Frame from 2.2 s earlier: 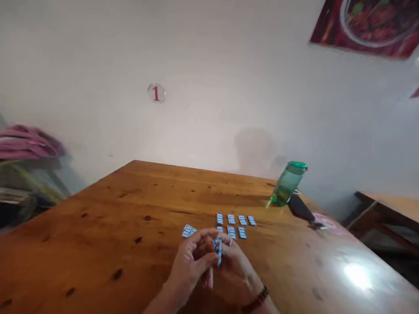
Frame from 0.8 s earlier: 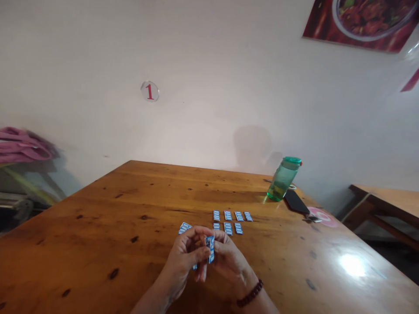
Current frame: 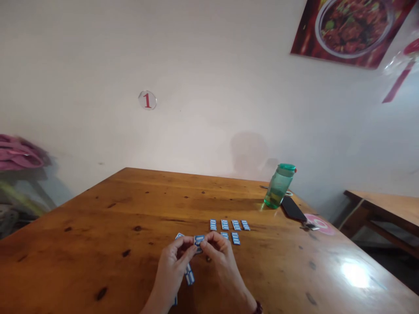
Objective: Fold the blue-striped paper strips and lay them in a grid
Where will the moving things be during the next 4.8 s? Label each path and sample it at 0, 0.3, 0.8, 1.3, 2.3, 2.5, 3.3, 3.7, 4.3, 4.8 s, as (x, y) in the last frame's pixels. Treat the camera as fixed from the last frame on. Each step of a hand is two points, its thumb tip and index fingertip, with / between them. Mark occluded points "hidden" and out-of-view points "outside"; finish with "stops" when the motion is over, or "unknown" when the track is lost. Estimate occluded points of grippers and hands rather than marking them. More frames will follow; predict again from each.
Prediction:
folded blue-striped paper stack: (199, 243) (198, 246) (197, 247) (195, 245) (248, 237) stops
small bunch of blue-striped paper strips: (179, 236) (179, 236) (179, 236) (179, 236) (179, 236) (179, 236) (179, 236) (179, 236) (179, 236) (185, 243)
left hand: (200, 246)/(200, 244) (199, 245)/(197, 250) (198, 244)/(193, 251) (197, 245)/(191, 251) (185, 234)/(182, 228) (184, 234)/(181, 228) (178, 230)/(176, 225) (177, 231)/(176, 226) (175, 229)/(174, 225) (170, 250)/(187, 233)
right hand: (200, 241)/(204, 247) (199, 242)/(201, 249) (198, 242)/(200, 248) (199, 242)/(198, 248) (251, 234)/(251, 239) (250, 234)/(249, 240) (252, 237)/(248, 238) (251, 236)/(249, 239) (252, 236)/(250, 236) (250, 228)/(248, 228)

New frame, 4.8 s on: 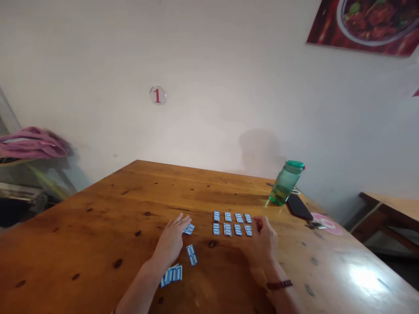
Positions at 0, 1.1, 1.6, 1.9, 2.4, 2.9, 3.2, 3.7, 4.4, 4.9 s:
small bunch of blue-striped paper strips: (189, 229) (177, 241) (181, 248) (183, 247) (186, 245) (188, 249) (188, 248) (203, 236) (212, 239) (209, 238)
blue-striped paper strip: (192, 255) (198, 255) (194, 261) (201, 250) (206, 251) (206, 253) (202, 249) (208, 254) stops
fanned blue-striped paper strips: (172, 275) (190, 271) (181, 271) (193, 262) (200, 261) stops
left hand: (176, 234)/(191, 221) (185, 291)/(186, 253) (154, 274)/(175, 249) (170, 255)/(179, 251) (180, 244)/(184, 241) (183, 244)/(188, 247) (181, 245)/(188, 246) (207, 237)/(205, 236) (211, 231)/(214, 239) (213, 238)/(211, 241)
right hand: (252, 220)/(250, 221) (208, 255)/(197, 260) (197, 271)/(185, 276) (203, 262)/(196, 267) (213, 248)/(206, 251) (205, 251)/(201, 253) (206, 247)/(203, 250) (211, 232)/(204, 239) (215, 231)/(216, 240) (225, 224)/(224, 230)

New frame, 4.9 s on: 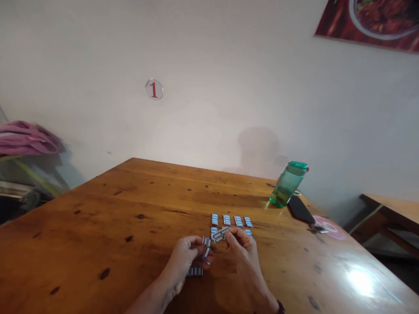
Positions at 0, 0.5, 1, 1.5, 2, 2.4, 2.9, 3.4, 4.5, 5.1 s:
small bunch of blue-striped paper strips: (207, 245) (202, 239) (204, 251) (213, 250) (213, 254) (212, 251) (213, 250) (209, 250) (178, 226) (184, 232)
fanned blue-striped paper strips: (195, 271) (195, 271) (195, 271) (195, 271) (195, 271) (195, 271) (195, 271) (195, 271) (193, 283) (194, 284)
left hand: (211, 246)/(209, 249) (208, 240)/(205, 241) (214, 245)/(213, 253) (216, 254)/(224, 248) (218, 252)/(227, 249) (221, 253)/(221, 237) (215, 250)/(216, 249) (219, 254)/(219, 256) (180, 229)/(181, 226) (185, 233)/(187, 229)
right hand: (225, 231)/(223, 237) (220, 235)/(218, 240) (207, 246)/(209, 253) (216, 241)/(219, 246) (216, 241)/(219, 247) (215, 241)/(215, 242) (217, 241)/(219, 245) (211, 245)/(211, 250) (204, 282)/(201, 274) (210, 261)/(207, 258)

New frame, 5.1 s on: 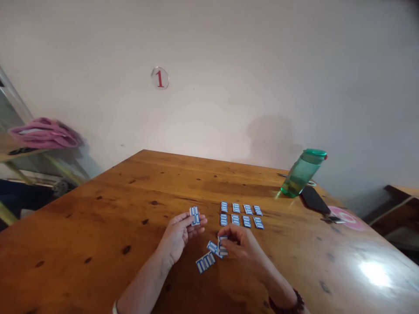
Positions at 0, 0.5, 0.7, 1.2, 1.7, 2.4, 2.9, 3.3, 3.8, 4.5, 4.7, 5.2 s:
small bunch of blue-striped paper strips: (194, 216) (201, 223) (203, 225) (216, 236) (227, 235) (220, 241) (232, 231) (233, 230) (227, 232) (221, 233) stops
fanned blue-striped paper strips: (206, 263) (206, 263) (206, 263) (206, 263) (208, 263) (207, 262) (209, 258) (210, 243) (207, 229) (212, 233) (210, 229) (211, 229)
left hand: (196, 218)/(197, 214) (204, 224)/(202, 223) (205, 225)/(202, 224) (216, 236)/(214, 235) (210, 252)/(209, 251) (214, 244)/(216, 225) (201, 257)/(207, 256) (207, 244)/(207, 241) (216, 227)/(214, 230) (218, 231)/(214, 232) (215, 230)/(214, 228) (215, 230)/(216, 228)
right hand: (220, 243)/(217, 240) (217, 239)/(215, 235) (216, 240)/(213, 236) (217, 230)/(221, 232) (225, 226)/(228, 228) (217, 240)/(218, 242) (229, 224)/(232, 226) (231, 222)/(234, 225) (226, 226)/(228, 228) (220, 228)/(221, 231) stops

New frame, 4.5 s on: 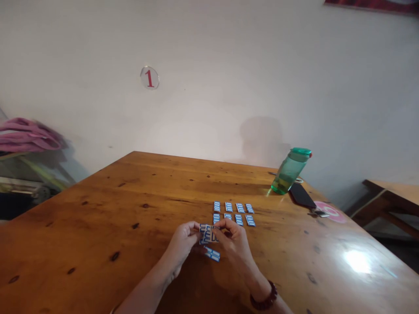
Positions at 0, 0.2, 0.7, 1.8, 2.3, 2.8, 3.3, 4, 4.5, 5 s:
small bunch of blue-striped paper strips: (213, 234) (214, 235) (213, 236) (210, 236) (210, 238) (212, 236) (210, 239) (201, 227) (196, 224) (196, 224)
fanned blue-striped paper strips: (204, 234) (202, 230) (203, 230) (207, 233) (207, 236) (208, 237) (209, 239) (200, 227) (195, 224) (195, 224)
left hand: (210, 232)/(206, 232) (207, 230)/(206, 229) (207, 230)/(208, 228) (214, 235)/(215, 237) (214, 232)/(212, 238) (212, 232)/(213, 238) (215, 234)/(219, 241) (205, 226)/(205, 229) (201, 222)/(200, 223) (200, 222)/(199, 224)

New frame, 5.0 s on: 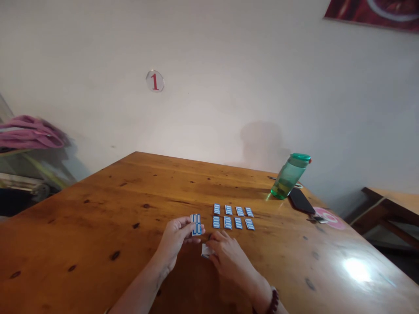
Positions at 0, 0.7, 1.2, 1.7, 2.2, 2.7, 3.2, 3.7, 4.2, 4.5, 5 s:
small bunch of blue-striped paper strips: (196, 225) (195, 228) (206, 243) (208, 237) (197, 229) (197, 230) (199, 231) (206, 233) (207, 234) (202, 228) (194, 222)
blue-striped paper strip: (212, 257) (212, 257) (212, 257) (212, 257) (207, 254) (206, 256) (210, 235) (209, 233) (208, 234) (202, 229) (195, 223)
left hand: (200, 223)/(199, 226) (199, 224)/(198, 227) (208, 244)/(211, 252) (207, 240)/(211, 243) (200, 227)/(199, 228) (201, 227)/(199, 229) (204, 230)/(205, 231) (207, 232)/(212, 233) (214, 234)/(216, 233) (206, 227)/(206, 228) (198, 221)/(197, 222)

